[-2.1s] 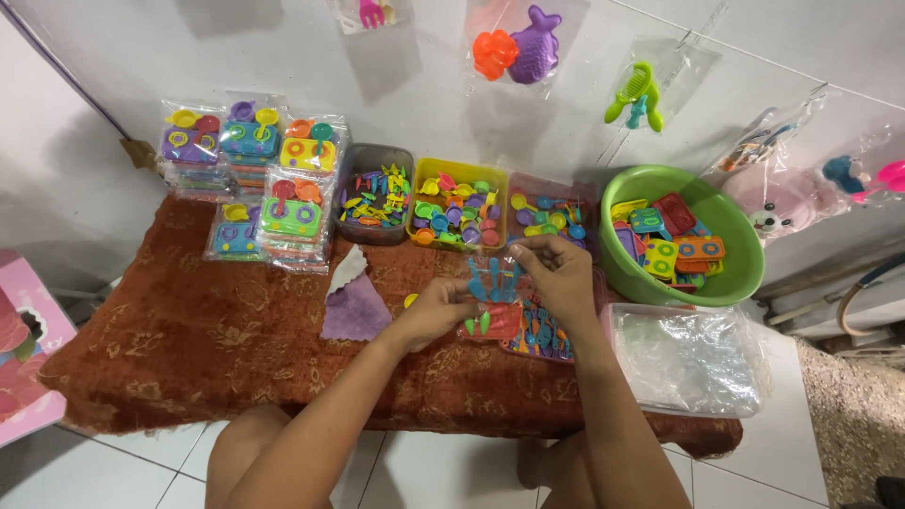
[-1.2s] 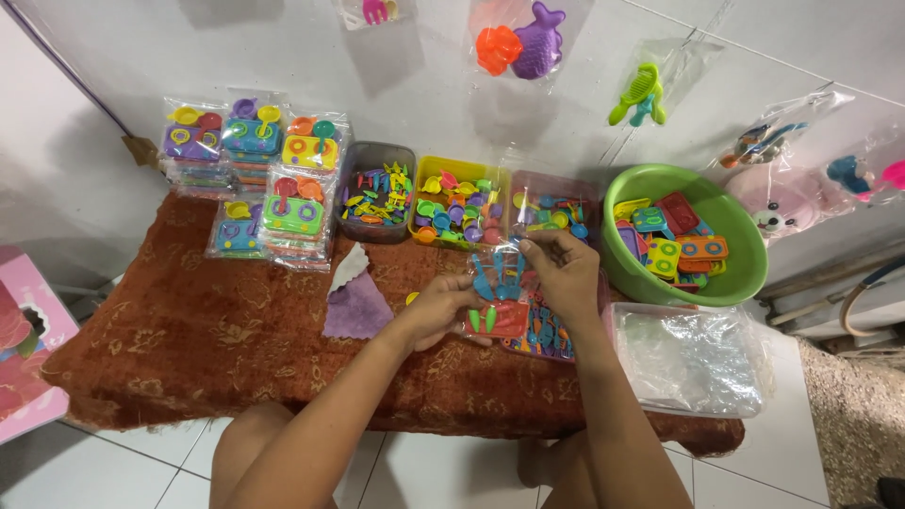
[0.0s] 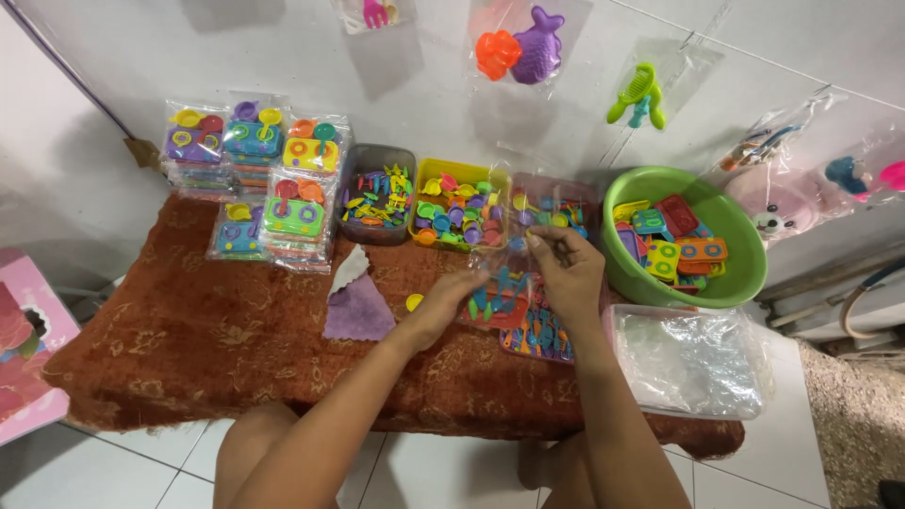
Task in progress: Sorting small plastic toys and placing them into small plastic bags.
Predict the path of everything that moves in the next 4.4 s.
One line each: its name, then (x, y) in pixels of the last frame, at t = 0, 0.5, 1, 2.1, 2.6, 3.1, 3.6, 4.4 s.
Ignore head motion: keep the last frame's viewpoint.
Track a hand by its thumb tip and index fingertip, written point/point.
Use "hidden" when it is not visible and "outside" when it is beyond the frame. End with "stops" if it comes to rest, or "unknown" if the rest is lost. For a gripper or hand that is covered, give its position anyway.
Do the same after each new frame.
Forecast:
clear plastic bag with red toy stove and utensils: (498, 290) (497, 286) (498, 286) (455, 260) (437, 263) (413, 251) (418, 257) (477, 296)
yellow toy frying pan: (414, 301) (414, 301) (414, 301) (414, 301) (414, 301) (414, 301) (415, 332) (522, 212)
left hand: (485, 274)/(495, 274) (488, 262)/(508, 273) (493, 279)/(497, 271) (487, 278)/(452, 227) (429, 236)/(442, 227) (408, 226)/(422, 225) (399, 231)/(416, 219) (473, 292)/(479, 289)
right hand: (533, 239)/(533, 230) (518, 249)/(520, 233) (509, 252)/(506, 251) (455, 282)/(452, 253) (458, 264)/(453, 258) (425, 313)/(419, 309) (427, 331)/(424, 331) (555, 226)/(533, 206)

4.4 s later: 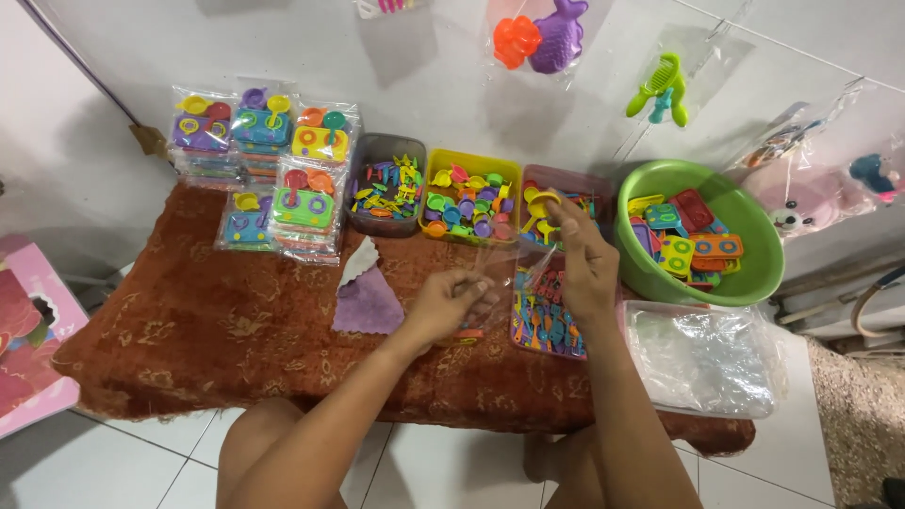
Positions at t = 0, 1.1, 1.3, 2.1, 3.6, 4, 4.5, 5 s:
clear plastic bag with red toy stove and utensils: (488, 290) (496, 291) (498, 291) (513, 284) (479, 263) (456, 245) (462, 247) (498, 266)
yellow toy frying pan: (542, 206) (516, 262) (510, 271) (539, 270) (492, 261) (468, 247) (471, 251) (498, 276)
pink toy pot: (457, 283) (457, 283) (457, 283) (457, 283) hidden hidden hidden (606, 117)
left hand: (484, 286)/(490, 283) (491, 281)/(498, 275) (488, 275)/(495, 267) (483, 321)/(500, 298) (480, 281)/(477, 258) (461, 272)/(454, 244) (465, 273)/(462, 249) (489, 297)/(489, 272)
right hand: (572, 221)/(549, 200) (526, 238)/(527, 235) (512, 247)/(542, 207) (539, 235)/(537, 230) (522, 235)/(510, 233) (450, 295)/(459, 278) (462, 273)/(473, 258) (622, 124)/(597, 124)

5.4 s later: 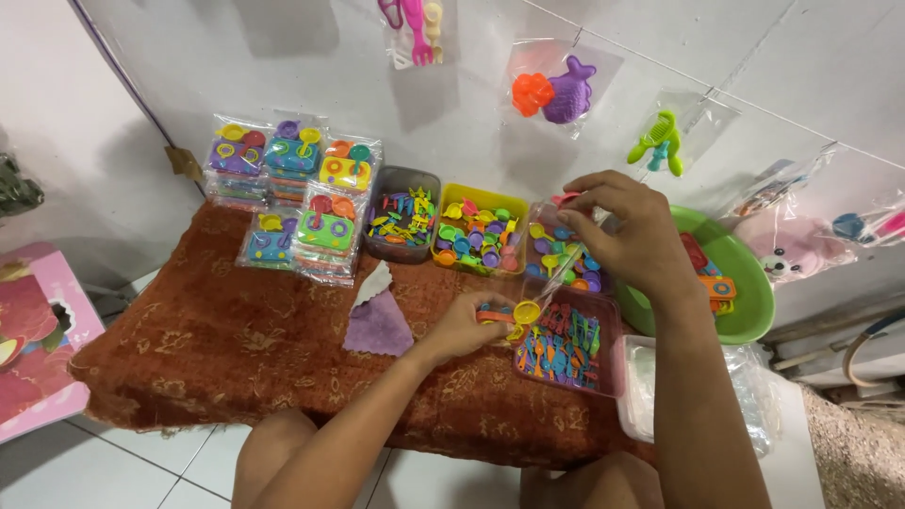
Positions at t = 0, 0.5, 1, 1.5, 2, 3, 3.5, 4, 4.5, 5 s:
clear plastic bag with red toy stove and utensils: (522, 301) (522, 303) (517, 301) (517, 308) (512, 310) (516, 310) (512, 310) (513, 310) (506, 305) (494, 307)
pink toy pot: (568, 199) (525, 292) (521, 286) (505, 302) (501, 302) (505, 301) (502, 305) (503, 303) (497, 305) (490, 305)
left hand: (510, 334)/(512, 309) (511, 334)/(515, 308) (507, 328)/(511, 303) (514, 332)/(510, 311) (515, 327)/(513, 309) (511, 325)/(511, 311) (519, 332)/(511, 311) (518, 321)/(514, 299) (491, 280)/(501, 278) (483, 271)/(487, 267)
right hand: (562, 215)/(569, 216) (560, 228)/(573, 221) (521, 293)/(530, 280) (516, 301)/(518, 289) (520, 292)/(523, 292) (531, 279)/(530, 282) (513, 291)/(521, 286) (545, 276)/(543, 280) (541, 275)/(542, 274) (543, 276)/(546, 273)

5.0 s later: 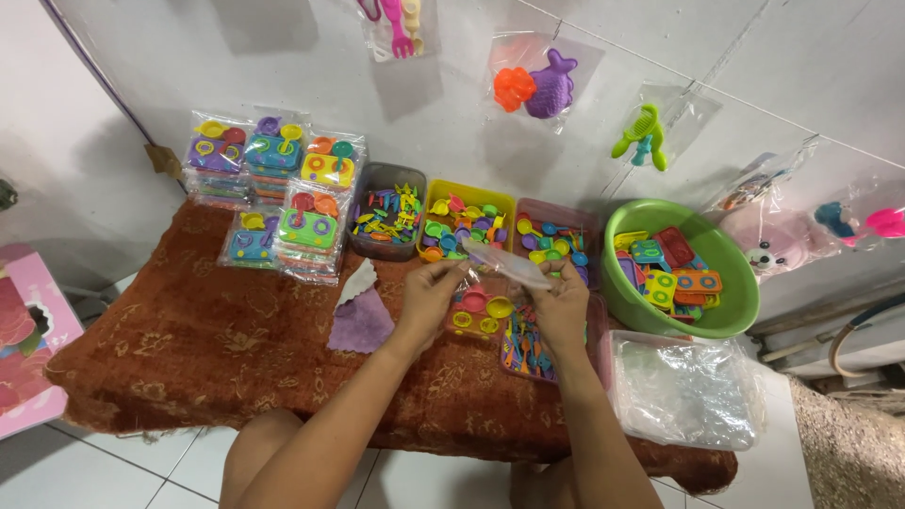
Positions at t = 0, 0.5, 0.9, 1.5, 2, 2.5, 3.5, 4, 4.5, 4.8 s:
clear plastic bag with red toy stove and utensils: (479, 304) (476, 298) (478, 291) (490, 295) (486, 294) (492, 305) (479, 267) (194, 174) (233, 233) (246, 235)
yellow toy frying pan: (499, 307) (493, 307) (495, 298) (507, 301) (501, 298) (513, 299) (499, 258) (208, 158) (247, 221) (260, 221)
pink toy pot: (474, 301) (469, 300) (471, 289) (481, 294) (477, 291) (488, 293) (471, 257) (170, 162) (221, 218) (237, 219)
left hand: (468, 267)/(472, 263) (460, 269)/(448, 259) (455, 261)/(454, 256) (470, 285)/(470, 258) (465, 280)/(466, 269) (489, 294)/(472, 259) (466, 283)/(452, 254) (168, 197)/(143, 169) (209, 238)/(205, 222) (223, 236)/(221, 227)
right hand: (528, 271)/(531, 268) (513, 285)/(513, 267) (508, 282)/(510, 268) (515, 284)/(520, 269) (514, 283)/(518, 275) (527, 277)/(532, 269) (504, 288)/(522, 253) (551, 285)/(563, 254) (533, 286)/(542, 257) (526, 294)/(534, 261)

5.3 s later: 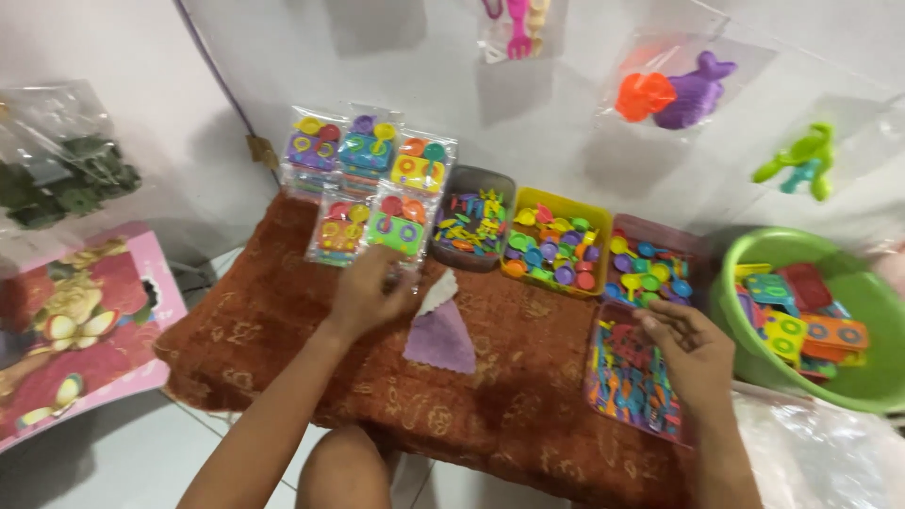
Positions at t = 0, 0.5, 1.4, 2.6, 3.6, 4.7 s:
purple sandpaper sheet: (441, 332) (489, 295) (634, 341) (600, 320) (583, 315) (580, 307)
orange toy stove: (834, 334) (834, 334) (834, 334) (812, 292) (615, 295) (618, 301)
left hand: (409, 277)/(403, 256) (487, 266)/(483, 265) (589, 300)/(611, 316) (575, 310)/(590, 304) (573, 282)/(587, 289) (579, 270)/(591, 287)
right hand: (647, 323)/(655, 302) (686, 316)/(686, 315) (624, 364)/(623, 326) (802, 298)/(828, 284) (597, 311)/(623, 289) (606, 310)/(620, 286)

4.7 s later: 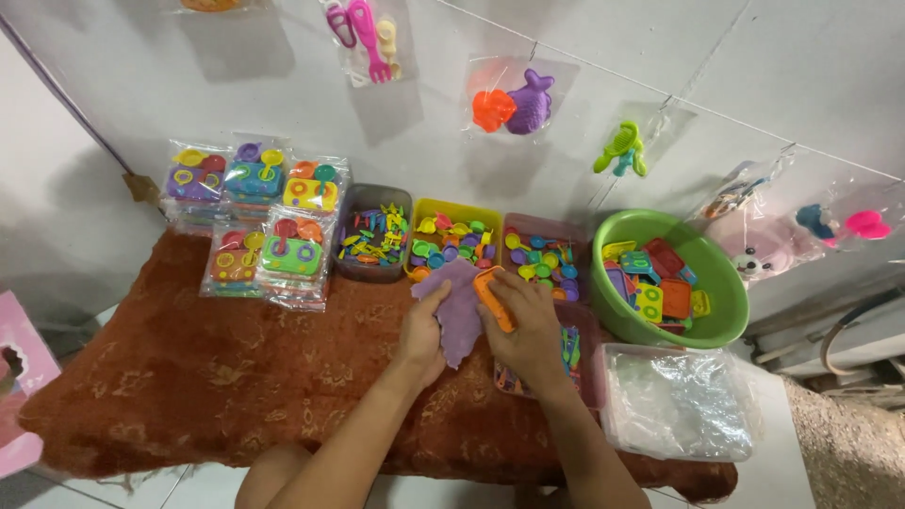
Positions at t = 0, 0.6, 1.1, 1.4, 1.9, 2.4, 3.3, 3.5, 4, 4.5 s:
orange toy stove: (493, 298) (476, 304) (477, 320) (487, 306) (506, 291) (472, 308) (491, 304) (500, 299) (482, 307) (493, 298)
left hand: (451, 274)/(465, 289) (451, 280)/(467, 285) (461, 288)/(472, 291) (459, 286)/(468, 287) (455, 281)/(472, 290) (455, 281)/(459, 280) (460, 285)/(469, 283) (466, 294)/(476, 296) (451, 284)/(472, 285) (449, 281)/(466, 284)
right hand: (478, 307)/(486, 284) (456, 335)/(470, 295) (456, 340)/(475, 306) (465, 324)/(486, 295) (477, 298)/(510, 278) (463, 330)/(474, 299) (480, 316)/(488, 293) (481, 301)/(497, 289) (461, 338)/(482, 299) (471, 320)/(499, 280)

